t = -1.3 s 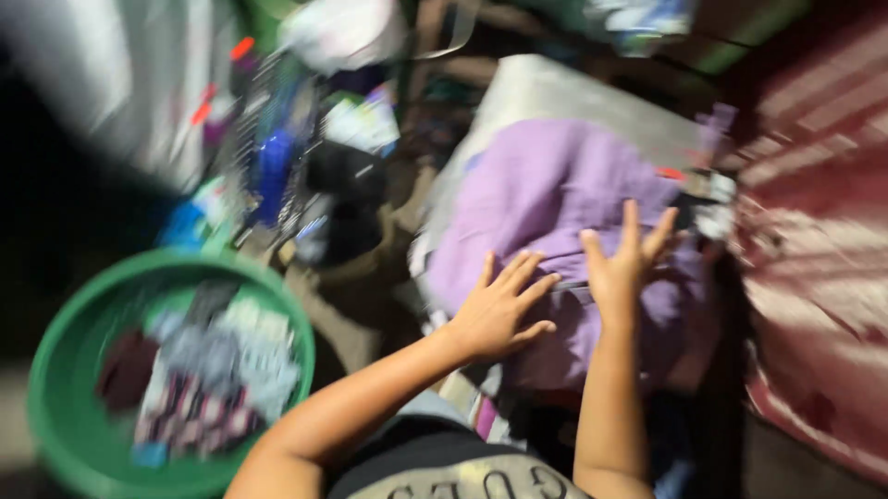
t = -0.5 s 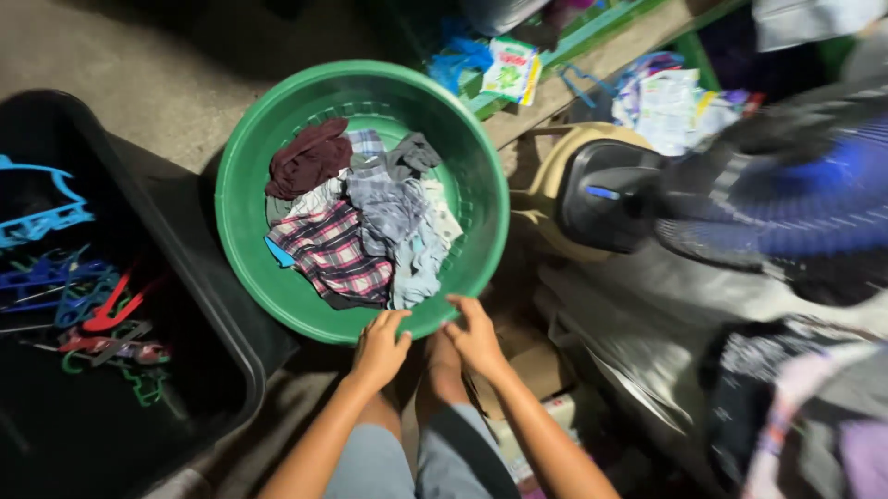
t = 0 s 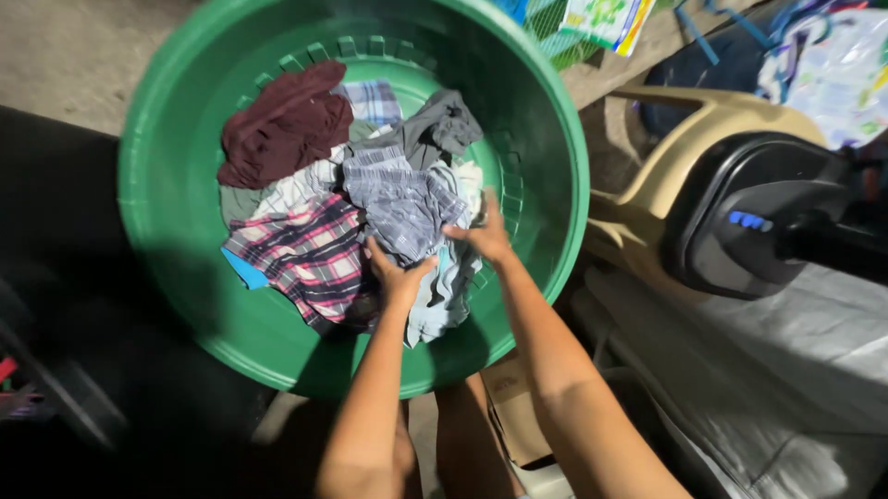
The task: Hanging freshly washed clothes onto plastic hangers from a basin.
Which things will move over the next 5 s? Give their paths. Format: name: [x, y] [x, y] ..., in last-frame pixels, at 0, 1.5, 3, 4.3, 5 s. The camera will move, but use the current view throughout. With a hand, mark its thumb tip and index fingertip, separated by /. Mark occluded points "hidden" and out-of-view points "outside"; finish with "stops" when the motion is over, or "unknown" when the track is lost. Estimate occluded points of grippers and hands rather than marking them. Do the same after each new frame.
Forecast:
light blue shirt: [444, 284] [415, 251] hidden [385, 403] [540, 443]
blue-gray plaid garment: [402, 205] [324, 228] [324, 228] hidden hidden
left hand: [431, 259]/[366, 237] [403, 297]/[381, 283] unknown
right hand: [440, 234]/[481, 191] [475, 326]/[485, 287] unknown

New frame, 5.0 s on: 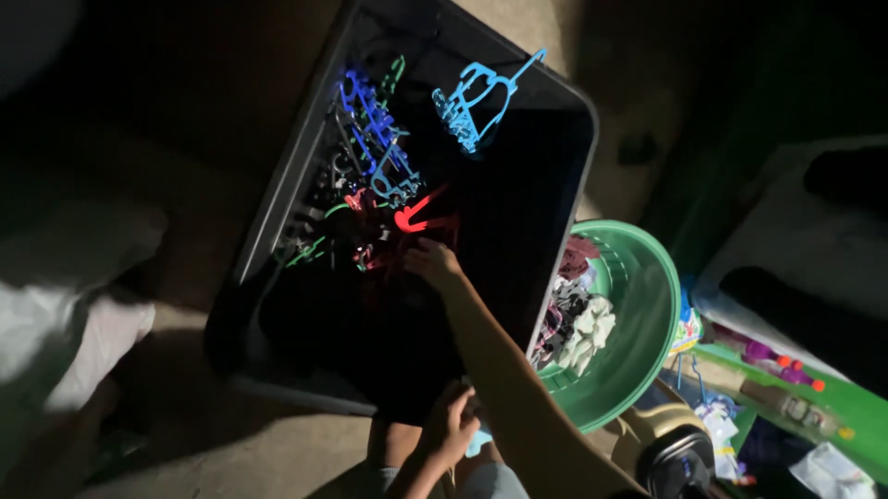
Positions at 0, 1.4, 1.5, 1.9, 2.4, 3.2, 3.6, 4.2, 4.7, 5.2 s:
light blue shirt: [477, 441] [473, 344] [464, 333] [455, 319] [452, 332] [446, 333] [464, 337] [505, 361] [637, 490] outside
black plastic hanger: hidden [477, 285] [472, 306] [371, 275] [379, 273] [370, 280] [398, 253] [478, 333] outside outside
red plastic hanger: [420, 222] [475, 214] [501, 253] stops
left hand: [478, 415]/[477, 385] [452, 345]/[439, 315] [449, 321]/[441, 304] [394, 277]/[410, 277] [404, 292]/[412, 289] [383, 304]/[391, 307] [425, 278]/[433, 282] [524, 337]/[523, 346] [689, 444]/[694, 447] outside
right hand: [433, 239]/[422, 237] [499, 322]/[475, 311] [486, 348]/[461, 343] [491, 314]/[491, 291] [448, 237]/[453, 228] [461, 250]/[465, 233] [468, 246]/[470, 239] [578, 334]/[592, 293] outside outside

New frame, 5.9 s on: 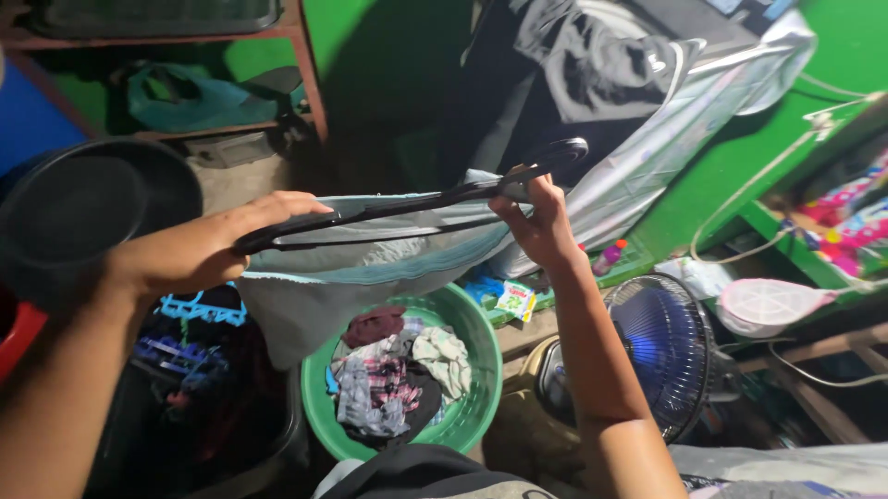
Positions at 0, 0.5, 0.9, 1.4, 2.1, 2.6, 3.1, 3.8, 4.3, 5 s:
light blue shirt: [361, 277] [394, 277] [382, 234] [364, 251] [461, 291] outside outside outside outside hidden
black shorts: [423, 402] [423, 402] [423, 402] [423, 402] [423, 402] [423, 402] [423, 402] [423, 402] [423, 402] [351, 379]
white garment with green print: [443, 360] [443, 360] [443, 360] [443, 360] [443, 360] [443, 360] [443, 360] [443, 360] [443, 360] [375, 311]
black plastic hanger: [416, 208] [383, 183] [419, 184] [471, 216] [531, 242] outside outside outside hidden hidden
left hand: [271, 270]/[329, 214] [287, 213]/[345, 173] [369, 196]/[379, 153] [411, 201]/[423, 192] [484, 242]/[484, 223] outside/[806, 496] outside outside [460, 450]/[466, 435] [348, 364]/[344, 337]
right hand: [492, 203]/[506, 193] [420, 202]/[434, 193] [421, 209]/[428, 193] [557, 269]/[572, 253] [492, 387]/[498, 357] outside outside outside [471, 427]/[468, 420] [359, 362]/[352, 333]

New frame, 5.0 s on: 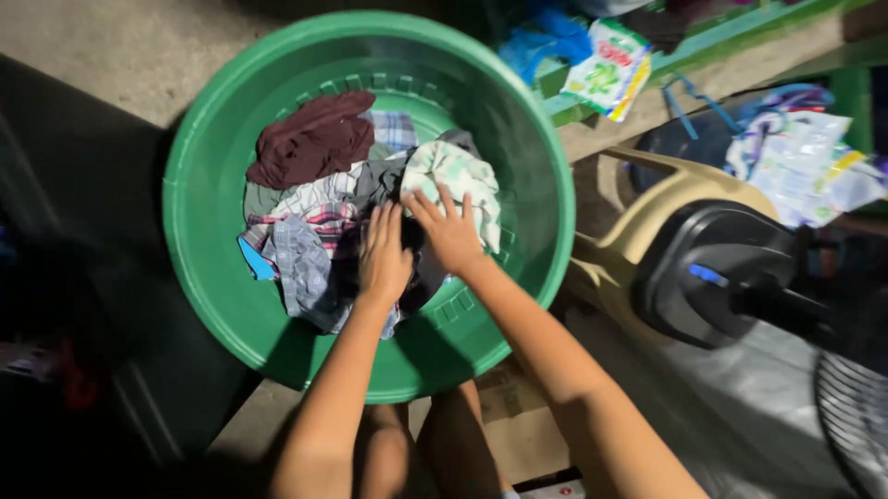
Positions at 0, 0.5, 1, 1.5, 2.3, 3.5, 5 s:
black shorts: [416, 263] [366, 304] [407, 396] [347, 366] hidden outside [261, 459]
white garment with green print: [455, 183] [511, 258] stops
left hand: [408, 248]/[395, 205] [355, 347]/[349, 335] outside outside unknown
right hand: [427, 242]/[407, 194] [491, 308]/[482, 280] [445, 282]/[425, 303] outside/[396, 380] outside/[347, 446] unknown

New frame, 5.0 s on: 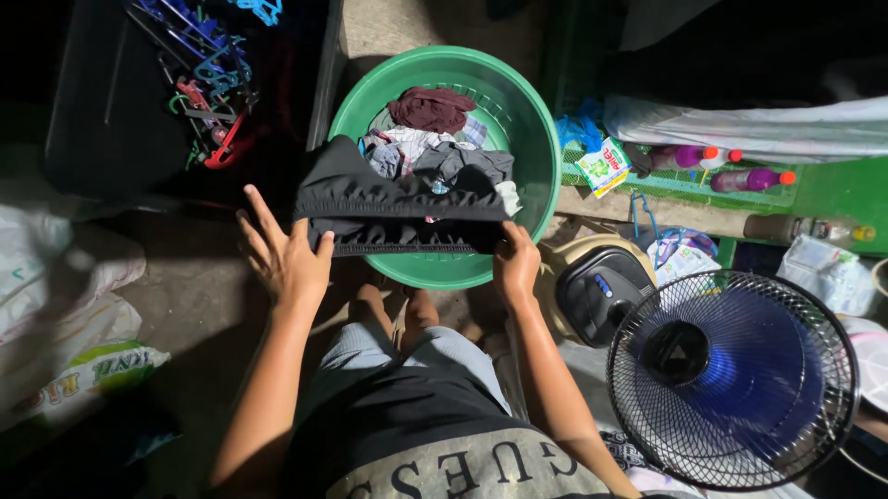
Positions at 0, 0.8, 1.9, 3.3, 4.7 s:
black shorts: [395, 211] [410, 250] [379, 255] [379, 260] [345, 256]
red plastic hanger: [233, 139] [233, 139] [233, 139] [242, 256] [199, 231]
dark purple plastic hanger: hidden hidden hidden [309, 199] [386, 158]
left hand: [330, 237]/[306, 209] [361, 279]/[358, 268] [362, 329]/[347, 321] [349, 330]/[337, 319] [368, 306]/[318, 263]
right hand: [504, 246]/[504, 223] [454, 243]/[446, 229] [283, 232]/[278, 239] [291, 288]/[285, 284] [370, 169]/[362, 167]

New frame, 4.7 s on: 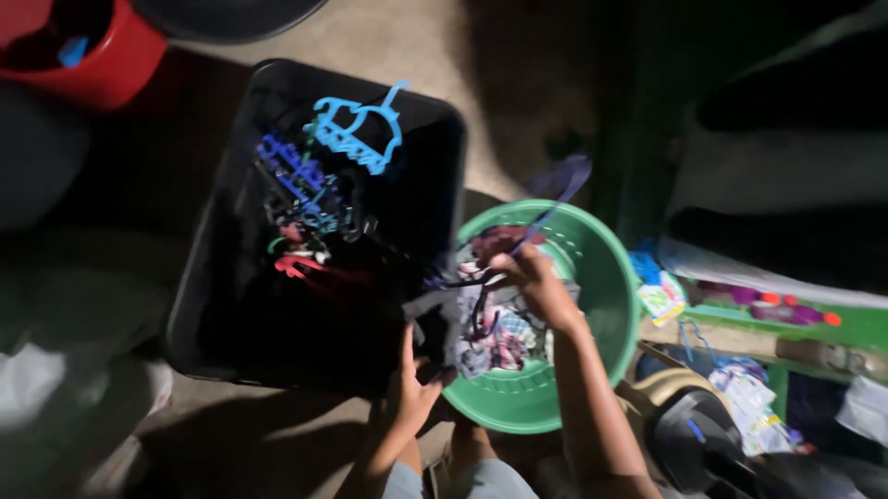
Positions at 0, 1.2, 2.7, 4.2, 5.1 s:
black shorts: [437, 322] [458, 328] [538, 388] [656, 367] outside
dark purple plastic hanger: [516, 247] [541, 231] [677, 319] [749, 331] outside
left hand: [454, 371]/[411, 325] [397, 293]/[391, 281] [612, 302]/[598, 311] [745, 127]/[761, 121] outside
right hand: [504, 255]/[489, 250] [544, 247]/[531, 255] [796, 399]/[727, 319] [805, 399]/[764, 353] outside

